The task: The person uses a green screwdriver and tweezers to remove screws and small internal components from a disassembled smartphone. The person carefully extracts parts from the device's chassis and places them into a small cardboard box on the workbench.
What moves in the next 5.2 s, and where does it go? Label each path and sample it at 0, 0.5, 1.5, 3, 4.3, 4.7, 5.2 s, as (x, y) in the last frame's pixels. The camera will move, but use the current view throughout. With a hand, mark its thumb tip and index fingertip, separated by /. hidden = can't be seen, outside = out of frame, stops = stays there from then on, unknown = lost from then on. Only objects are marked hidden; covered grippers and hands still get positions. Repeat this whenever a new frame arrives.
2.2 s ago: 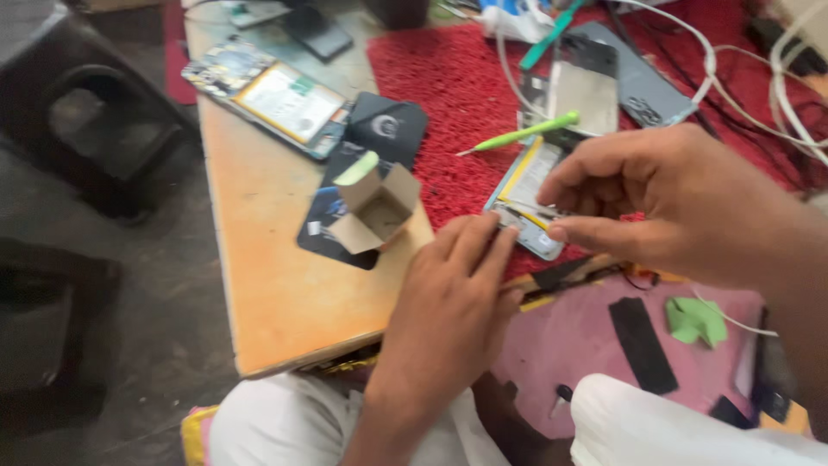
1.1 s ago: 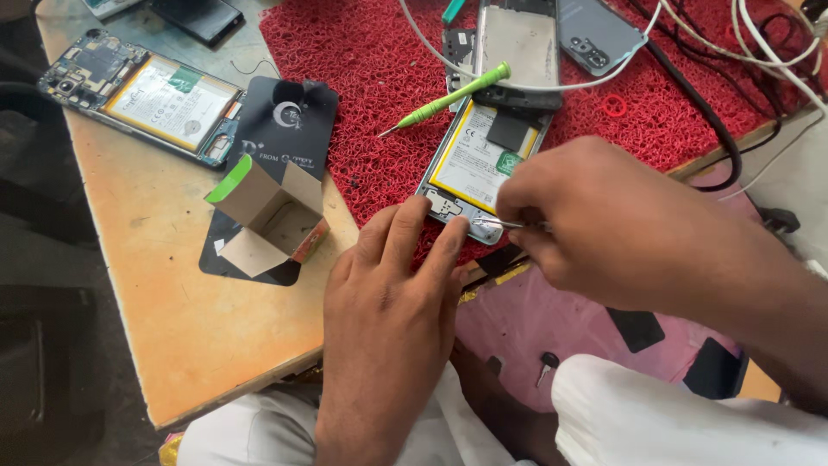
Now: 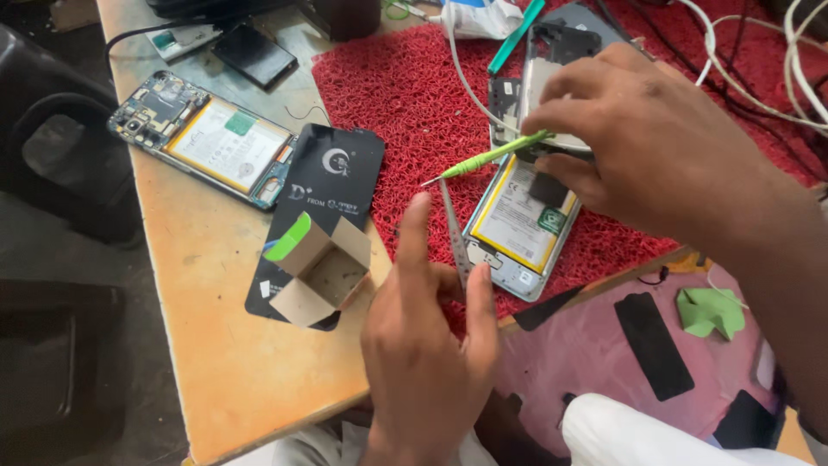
green screwdriver: (492, 155) (532, 128) (556, 258) (532, 311) (547, 247) (557, 290) (549, 290)
metal tweezers: (455, 236) (438, 201) (425, 192) stops
light blue opened smartphone with yellow-edged battery: (525, 214) (525, 214) (513, 196) (512, 193) (520, 191) (516, 195) (512, 197)
left hand: (480, 274)/(416, 198) (492, 265)/(461, 214) (500, 296)/(492, 264) (502, 295)/(493, 260) (505, 285)/(495, 261) (502, 300)/(491, 278) (500, 304)/(491, 279)
right hand: (542, 171)/(533, 130) (568, 131)/(563, 106) (581, 215)/(597, 193) (556, 249)/(560, 227) (590, 194)/(585, 193) (557, 219)/(565, 176) (549, 228)/(534, 184)

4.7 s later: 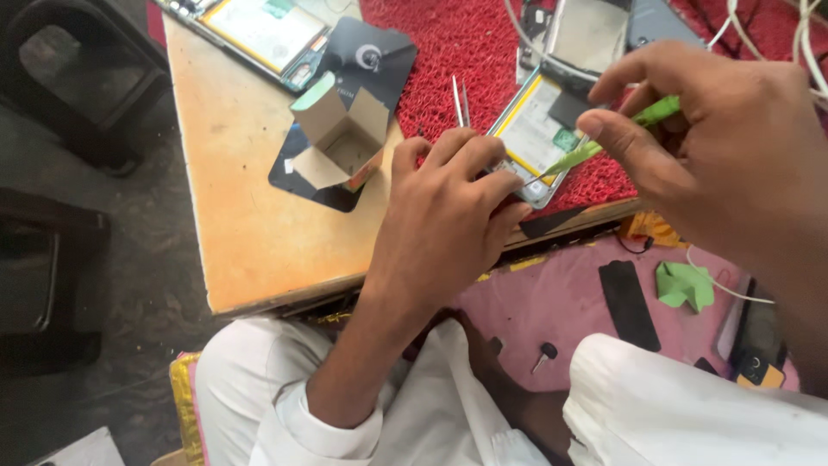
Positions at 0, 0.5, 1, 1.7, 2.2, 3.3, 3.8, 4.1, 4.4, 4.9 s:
green screwdriver: (598, 146) (585, 136) (556, 129) (569, 147) (574, 139) (535, 75) (501, 97) (539, 102) stops
metal tweezers: (461, 106) (461, 106) (461, 106) (461, 106) (461, 106) (467, 136) (496, 169) (638, 180) (748, 146) (758, 277)
light blue opened smartphone with yellow-edged battery: (543, 127) (538, 131) (529, 138) (531, 133) (529, 133) (535, 149) (535, 149) (535, 149) (549, 175) (548, 225)
left hand: (522, 212)/(515, 191) (520, 218)/(514, 193) (514, 224)/(511, 182) (514, 229)/(514, 185) (516, 223)/(516, 183) (497, 210)/(466, 147) (512, 185)/(496, 115) (698, 274)/(729, 205) (601, 308)/(556, 225) (531, 322)/(536, 230)
right hand: (587, 131)/(600, 91) (580, 135)/(571, 94) (550, 128)/(533, 84) (571, 132)/(576, 105) (571, 146)/(559, 110) (536, 70)/(543, 61) (541, 147)/(530, 88) (601, 188)/(594, 156) (746, 165)/(701, 138) (751, 300)/(706, 277)

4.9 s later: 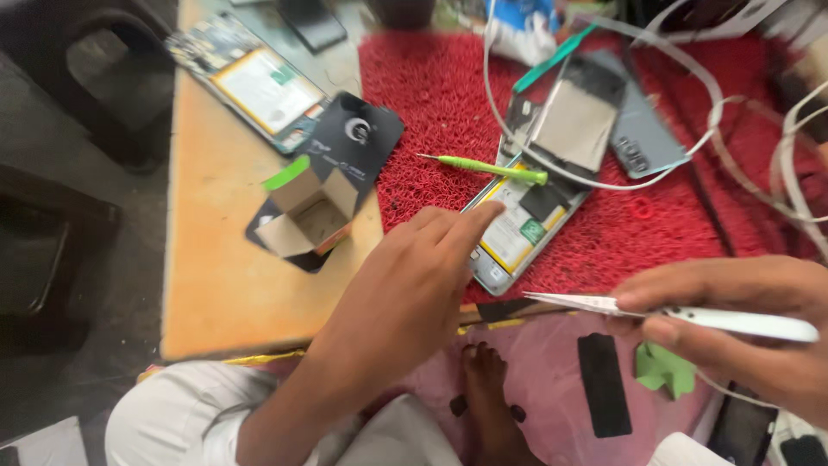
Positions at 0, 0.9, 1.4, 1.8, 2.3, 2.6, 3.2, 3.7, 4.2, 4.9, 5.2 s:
metal tweezers: (673, 315) (636, 348) (636, 305) (629, 261) (636, 236) (624, 333) (615, 305) (590, 313) (620, 299) (604, 255) (615, 245)
light blue opened smartphone with yellow-edged battery: (520, 220) (568, 189) (568, 178) (568, 180) (572, 174) (572, 177) (572, 178) stops
left hand: (462, 286)/(490, 207) (512, 211)/(524, 171) (532, 195)/(549, 156) (525, 204)/(540, 159) (523, 199)/(545, 154) (520, 193)/(541, 158) (523, 193)/(528, 174) (522, 202)/(523, 185) (521, 193)/(523, 179) (510, 193)/(514, 180) (511, 192)/(514, 183)
right hand: (658, 331)/(631, 302) (674, 365)/(642, 359) (662, 337)/(637, 326) (619, 311)/(605, 272) (639, 273)/(626, 257) (643, 354)/(616, 335) (643, 328)/(604, 322) (605, 332)/(575, 338) (615, 317)/(590, 299) (629, 292)/(593, 280) (633, 260)/(602, 271)

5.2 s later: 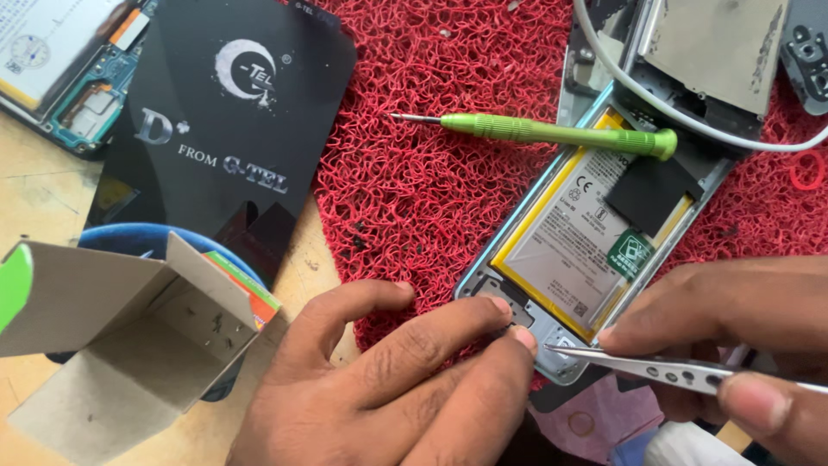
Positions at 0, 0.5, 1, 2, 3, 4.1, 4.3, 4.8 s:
metal tweezers: (686, 375) (672, 403) (657, 369) (698, 212) (660, 175) hidden (171, 144) (754, 81)
light blue opened smartphone with yellow-edged battery: (595, 223) (598, 225) (595, 226) (588, 217) (585, 228) (536, 269) stops
tiny screw: hidden hidden hidden (547, 338) (551, 352) (151, 423) (65, 379) hidden
left hand: (510, 378)/(512, 349) (504, 370)/(506, 346) (503, 367)/(503, 348) (496, 379)/(507, 344) (486, 385)/(508, 344) (481, 441)/(510, 412) (489, 409)/(498, 385) (486, 399)/(487, 361)
right hand: (710, 377)/(636, 334) (685, 402)/(647, 359) (693, 360)/(684, 381) (605, 264)/(629, 304) (589, 273)/(579, 242) (358, 118)/(348, 85) (260, 172)/(266, 144) (787, 66)/(735, 47)

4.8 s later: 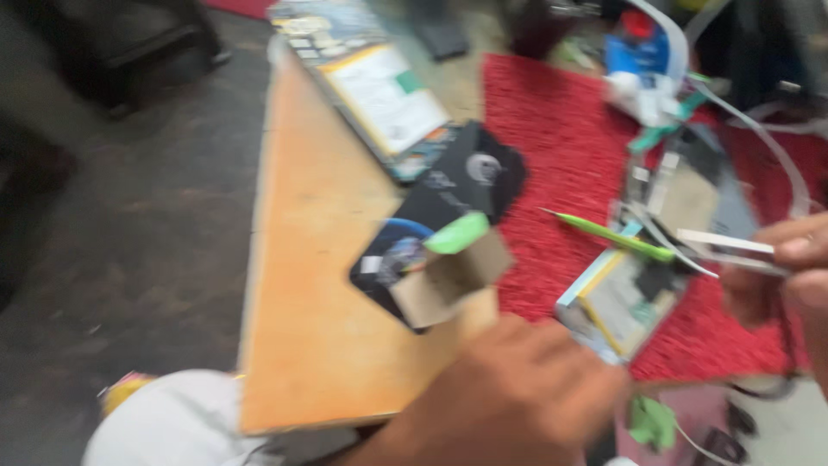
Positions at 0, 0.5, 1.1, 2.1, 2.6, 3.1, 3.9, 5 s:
green screwdriver: (611, 236) (611, 236) (611, 236) (611, 236) (611, 236) (650, 185) (728, 306) (720, 312)
metal tweezers: (737, 252) (666, 324) (672, 256) (702, 308) (670, 291) (680, 290) stops
light blue opened smartphone with yellow-edged battery: (625, 298) (625, 298) (640, 327) (596, 341) (598, 329) (586, 328) (595, 332) (613, 332)
black phone frame with silver plate: (686, 188) (686, 188) (709, 210) (721, 172) stops
left hand: (585, 414)/(587, 386) (638, 450)/(604, 323) (628, 414)/(616, 321) (564, 417)/(575, 292) (598, 419)/(654, 353) (589, 411)/(624, 359) (602, 403)/(605, 309) (623, 386)/(577, 306)
right hand: (750, 250)/(722, 236) (639, 310)/(661, 286) (661, 248)/(682, 241) (703, 281)/(708, 266) (716, 300)/(678, 247) (656, 215)/(656, 196) (714, 326)/(703, 304) (691, 316)/(695, 315)

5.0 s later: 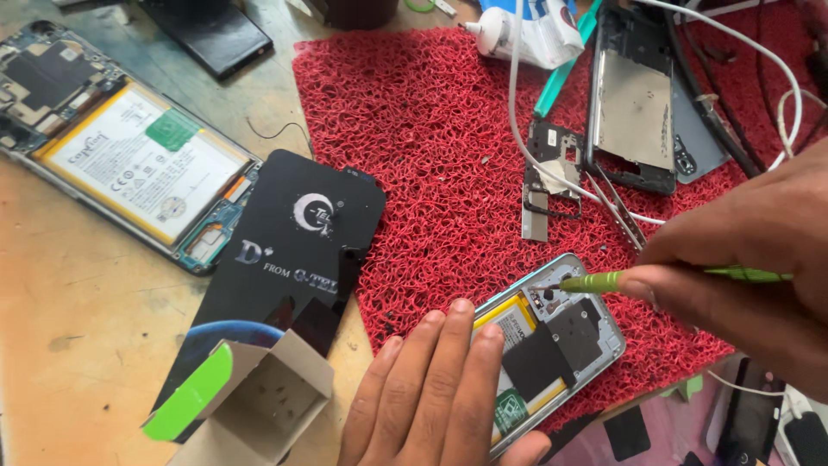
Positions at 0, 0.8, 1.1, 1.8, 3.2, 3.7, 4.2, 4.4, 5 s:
green screwdriver: (660, 277) (564, 282) (554, 290) (561, 277) (641, 269) (647, 288) (624, 281) (636, 264) (685, 278)
light blue opened smartphone with yellow-edged battery: (517, 360) (515, 358) (510, 359) (504, 356) (504, 360) (506, 364) (504, 363) (502, 364) (501, 372)
left hand: (542, 427)/(479, 328) (543, 424)/(476, 325) (544, 433)/(476, 324) (533, 427)/(474, 322) (532, 431)/(477, 329) (533, 431)/(479, 330) (531, 436)/(478, 331) (529, 435)/(478, 331) (539, 450)/(465, 334)
right hand: (629, 290)/(636, 282) (577, 272)/(652, 299) (572, 286)/(660, 300) (567, 245)/(565, 225) (617, 258)/(581, 203) (616, 272)/(578, 213) (621, 270)/(574, 215) (610, 262)/(590, 202) (654, 278)/(641, 203)

